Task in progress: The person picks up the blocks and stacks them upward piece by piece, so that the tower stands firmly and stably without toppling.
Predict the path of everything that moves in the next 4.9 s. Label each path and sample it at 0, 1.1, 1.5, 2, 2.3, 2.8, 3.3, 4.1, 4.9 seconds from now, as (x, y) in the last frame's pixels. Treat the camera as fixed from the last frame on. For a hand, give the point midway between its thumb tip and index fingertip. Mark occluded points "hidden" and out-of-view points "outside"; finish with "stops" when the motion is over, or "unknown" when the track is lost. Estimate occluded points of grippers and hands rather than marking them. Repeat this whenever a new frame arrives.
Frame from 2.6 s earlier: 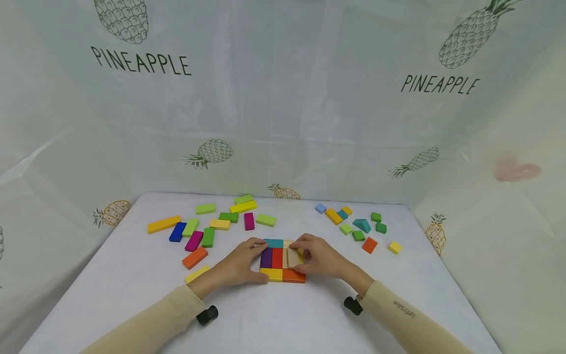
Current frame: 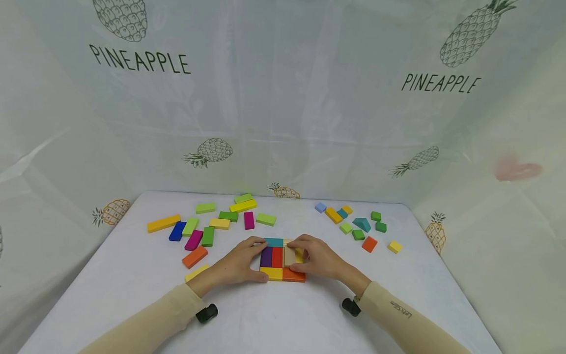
magenta block: (249, 219) (249, 219) (249, 219) (249, 219) (249, 219) (255, 226) (273, 250) stops
left hand: (269, 264) (268, 261) (250, 230) (247, 221) (249, 221) (256, 231) (275, 256) stops

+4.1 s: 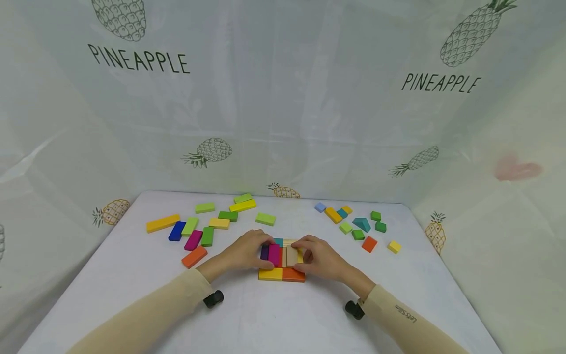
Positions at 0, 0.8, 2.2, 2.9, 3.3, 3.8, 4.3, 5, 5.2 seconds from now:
long orange-yellow block: (163, 223) (163, 223) hidden (164, 222) (164, 216) (221, 216) (276, 241) (286, 247) (286, 248)
left hand: (276, 260) (276, 260) (194, 207) (156, 226) (159, 221) (215, 222) (271, 245) (283, 251) (280, 254)

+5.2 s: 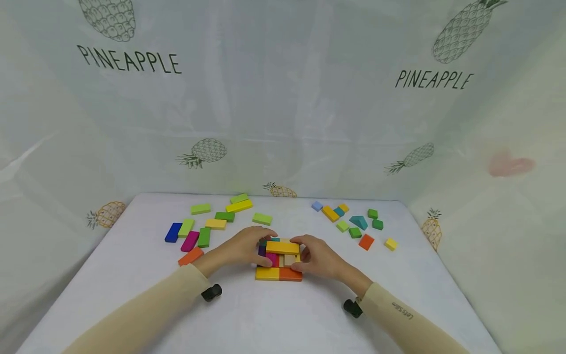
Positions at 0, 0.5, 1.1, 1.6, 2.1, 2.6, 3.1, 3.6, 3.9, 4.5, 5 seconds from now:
long yellow block: (240, 206) (240, 206) (240, 206) (240, 206) (240, 206) (240, 206) (240, 205) (242, 206) (245, 205) (270, 239) (279, 256)
left hand: (277, 254) (273, 257) (273, 255) (272, 251) (272, 251) (248, 215) (235, 207) (236, 210) (240, 210) (264, 243) (275, 261)

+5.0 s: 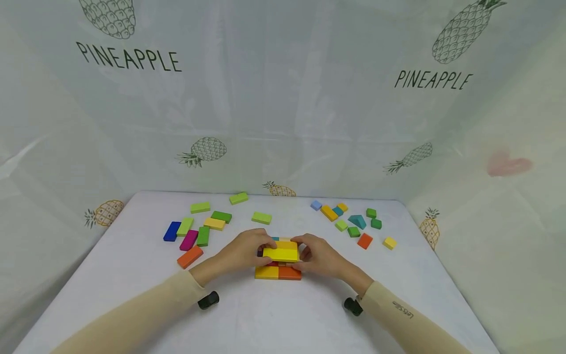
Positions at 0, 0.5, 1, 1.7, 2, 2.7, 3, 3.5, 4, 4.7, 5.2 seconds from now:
right hand: (291, 256) (292, 257) (292, 257) (292, 257) (292, 257) (293, 257) (292, 257) (292, 257) (292, 256) (325, 218) (332, 216)

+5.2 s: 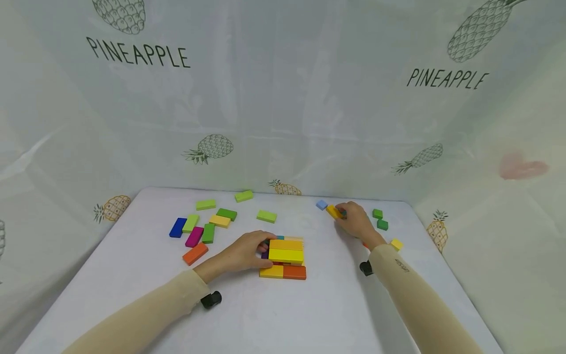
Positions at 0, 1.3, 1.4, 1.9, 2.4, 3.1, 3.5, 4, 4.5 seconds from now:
short orange-yellow block: (334, 211) (323, 228) (323, 230) (313, 237) (298, 248) stops
left hand: (276, 255) (276, 255) (276, 255) (276, 255) (276, 255) (276, 255) (276, 256) (276, 254) (267, 222)
right hand: (339, 216) (324, 232) (326, 233) (314, 242) (299, 253) stops

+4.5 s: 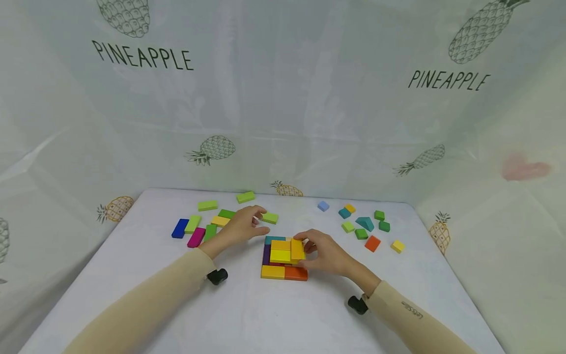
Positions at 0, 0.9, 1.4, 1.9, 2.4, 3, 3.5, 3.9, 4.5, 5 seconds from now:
light green block: (270, 217) (271, 216) (270, 216) (270, 217) (283, 239) (283, 247) stops
left hand: (268, 223) (272, 217) (271, 219) (270, 221) (283, 243) (284, 252) (284, 253) (283, 253) (260, 224) (232, 214)

